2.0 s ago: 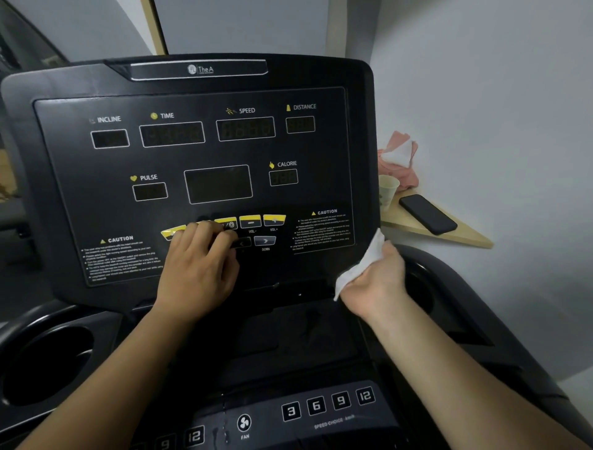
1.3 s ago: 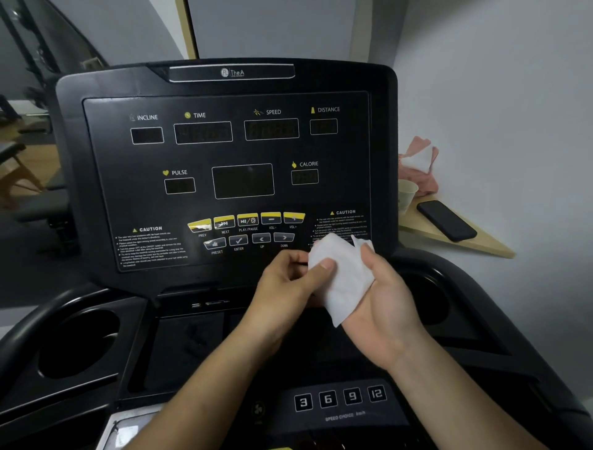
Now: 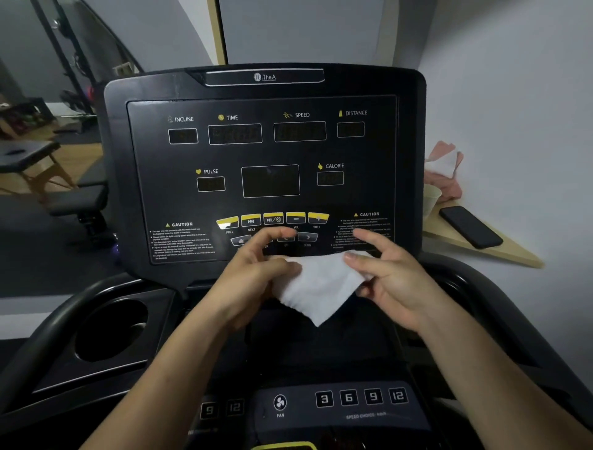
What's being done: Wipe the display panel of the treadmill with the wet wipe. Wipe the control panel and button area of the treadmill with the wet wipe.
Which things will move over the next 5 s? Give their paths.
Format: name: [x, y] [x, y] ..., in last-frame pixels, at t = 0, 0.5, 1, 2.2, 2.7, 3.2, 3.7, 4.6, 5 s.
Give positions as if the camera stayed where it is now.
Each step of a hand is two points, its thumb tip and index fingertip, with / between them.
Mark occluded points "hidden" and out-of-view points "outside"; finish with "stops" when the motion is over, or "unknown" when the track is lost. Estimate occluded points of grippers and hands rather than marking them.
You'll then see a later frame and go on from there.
white wet wipe: [320, 286] [321, 296] [333, 322] [272, 296] [180, 303] [255, 294] [368, 290] [238, 298] [179, 297]
left hand: [300, 268]/[303, 234] [315, 278]/[314, 258] [323, 293]/[320, 294] [264, 285]/[263, 290] [173, 289]/[169, 301] [236, 291]/[246, 289] [355, 277]/[358, 280] [225, 293]/[235, 287] [165, 289]/[177, 283]
right hand: [339, 262]/[345, 232] [335, 279]/[337, 254] [346, 300]/[353, 299] [274, 284]/[271, 283] [184, 291]/[187, 287] [266, 285]/[256, 282] [375, 274]/[368, 275] [253, 285]/[247, 284] [200, 283]/[191, 285]

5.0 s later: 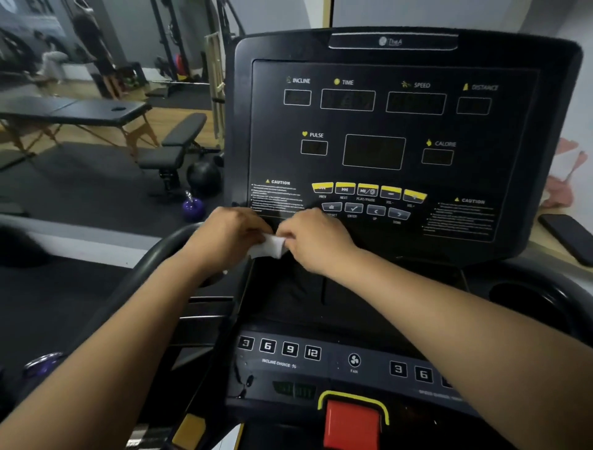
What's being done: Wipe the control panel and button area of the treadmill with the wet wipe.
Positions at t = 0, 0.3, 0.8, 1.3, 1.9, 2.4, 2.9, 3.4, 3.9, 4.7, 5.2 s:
white wet wipe: [269, 247] [232, 197] [238, 247] [249, 260] [251, 261] [256, 250] [252, 239] [266, 255] [271, 273] [279, 279] [270, 288]
left hand: [258, 237]/[269, 234] [223, 196]/[218, 198] [226, 253]/[219, 243] [245, 271]/[245, 276] [248, 280]/[248, 284] [251, 265]/[258, 267] [261, 255]/[263, 258] [259, 260]/[262, 268] [258, 274]/[273, 270] [257, 285]/[264, 276] [247, 272]/[255, 263]
right hand: [289, 238]/[280, 239] [248, 194]/[247, 192] [249, 238]/[250, 234] [277, 300]/[275, 300] [279, 294]/[278, 292] [283, 288]/[278, 278] [285, 283]/[278, 270] [295, 275]/[287, 267] [312, 265]/[301, 259] [295, 295]/[287, 292] [278, 302]/[257, 292]

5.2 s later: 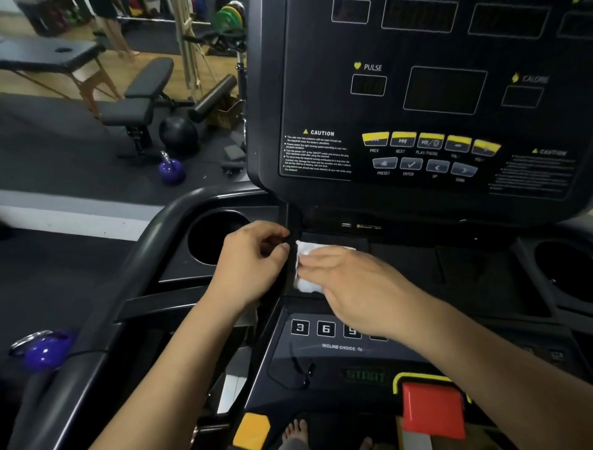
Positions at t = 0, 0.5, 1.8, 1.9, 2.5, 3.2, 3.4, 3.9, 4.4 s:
white wet wipe: [313, 262] [309, 254] [316, 246] [333, 249] [306, 248] [309, 248] [313, 249] [315, 252] [307, 247]
right hand: [326, 278]/[297, 267] [325, 274]/[293, 263] [314, 262]/[314, 251] [332, 258]/[333, 256] [301, 259]/[300, 243] [304, 262]/[306, 247] [302, 256]/[309, 244] [312, 274]/[305, 256] [295, 270]/[306, 259]

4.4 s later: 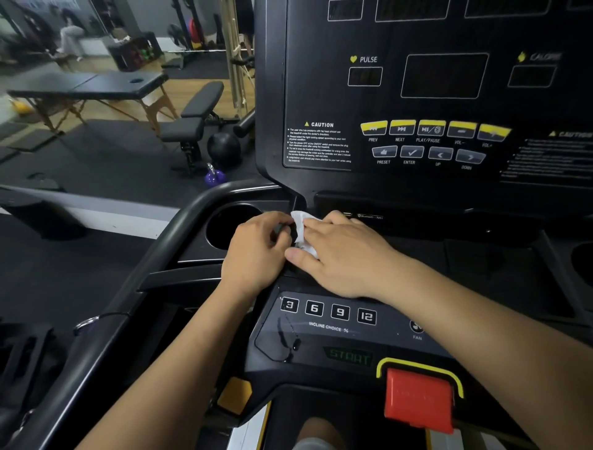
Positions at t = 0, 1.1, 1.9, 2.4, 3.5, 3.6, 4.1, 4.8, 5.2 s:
white wet wipe: [304, 232] [304, 229] [315, 270] [383, 278] [329, 257] [400, 267] [371, 263] [468, 270] [487, 256]
left hand: [285, 229]/[295, 223] [285, 227]/[294, 221] [286, 228]/[292, 222] [286, 227]/[292, 221] [285, 228]/[291, 223] [285, 229]/[291, 223] [313, 241]/[316, 238] [373, 265]/[375, 261] [376, 265]/[377, 260]
right hand: [287, 249]/[306, 246] [283, 253]/[301, 240] [283, 295]/[298, 273] [365, 313]/[359, 272] [312, 305]/[333, 263] [377, 313]/[388, 286] [360, 303]/[370, 269] [446, 294]/[461, 294] [451, 270]/[480, 277]

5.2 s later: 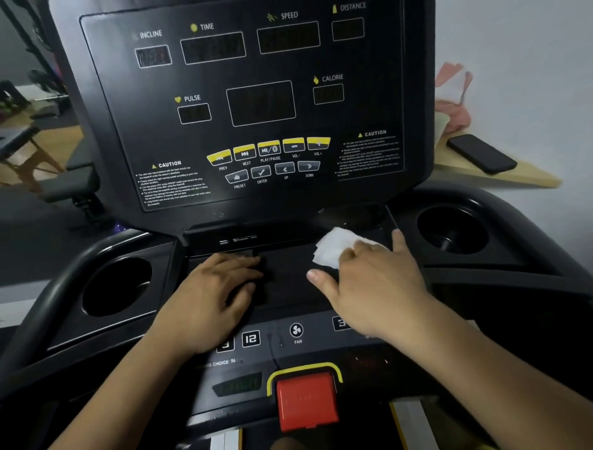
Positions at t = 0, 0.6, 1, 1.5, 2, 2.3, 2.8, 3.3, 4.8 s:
white wet wipe: [341, 248] [352, 254] [371, 241] [370, 255] [352, 267] [351, 241] [312, 258] [305, 271] [269, 286]
left hand: [252, 285]/[262, 277] [252, 285]/[262, 277] [253, 285]/[262, 275] [253, 287]/[262, 276] [253, 288]/[263, 277] [253, 287]/[261, 276] [251, 288]/[260, 276] [251, 287]/[260, 273] [241, 285]/[249, 274]
right hand: [310, 270]/[348, 265] [312, 285]/[362, 286] [355, 253]/[389, 249] [359, 255]/[382, 255] [311, 302]/[348, 279] [325, 269]/[354, 245] [281, 276]/[317, 268] [305, 270]/[315, 269] [259, 284]/[260, 285]

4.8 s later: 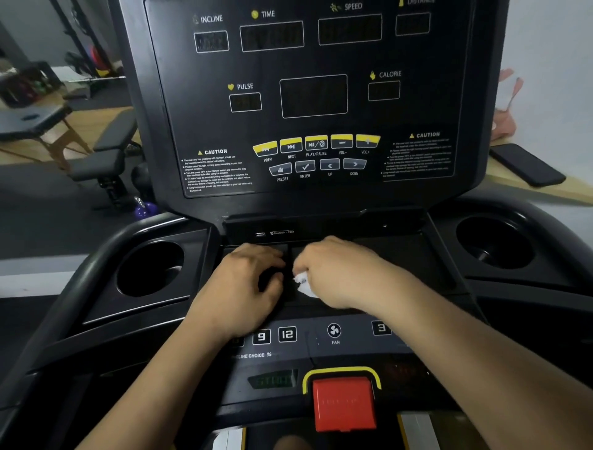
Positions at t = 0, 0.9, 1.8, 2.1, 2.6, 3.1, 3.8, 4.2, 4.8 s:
white wet wipe: [305, 283] [312, 271] [338, 256] [365, 283] [321, 280] [360, 249] [350, 244] [395, 247] [342, 284]
right hand: [295, 280]/[295, 281] [333, 267]/[300, 276] [359, 255]/[354, 254] [382, 273]/[388, 282] [308, 298]/[323, 292] [329, 257]/[349, 257] [335, 249]/[339, 246] [382, 234]/[404, 243] [307, 298]/[341, 291]

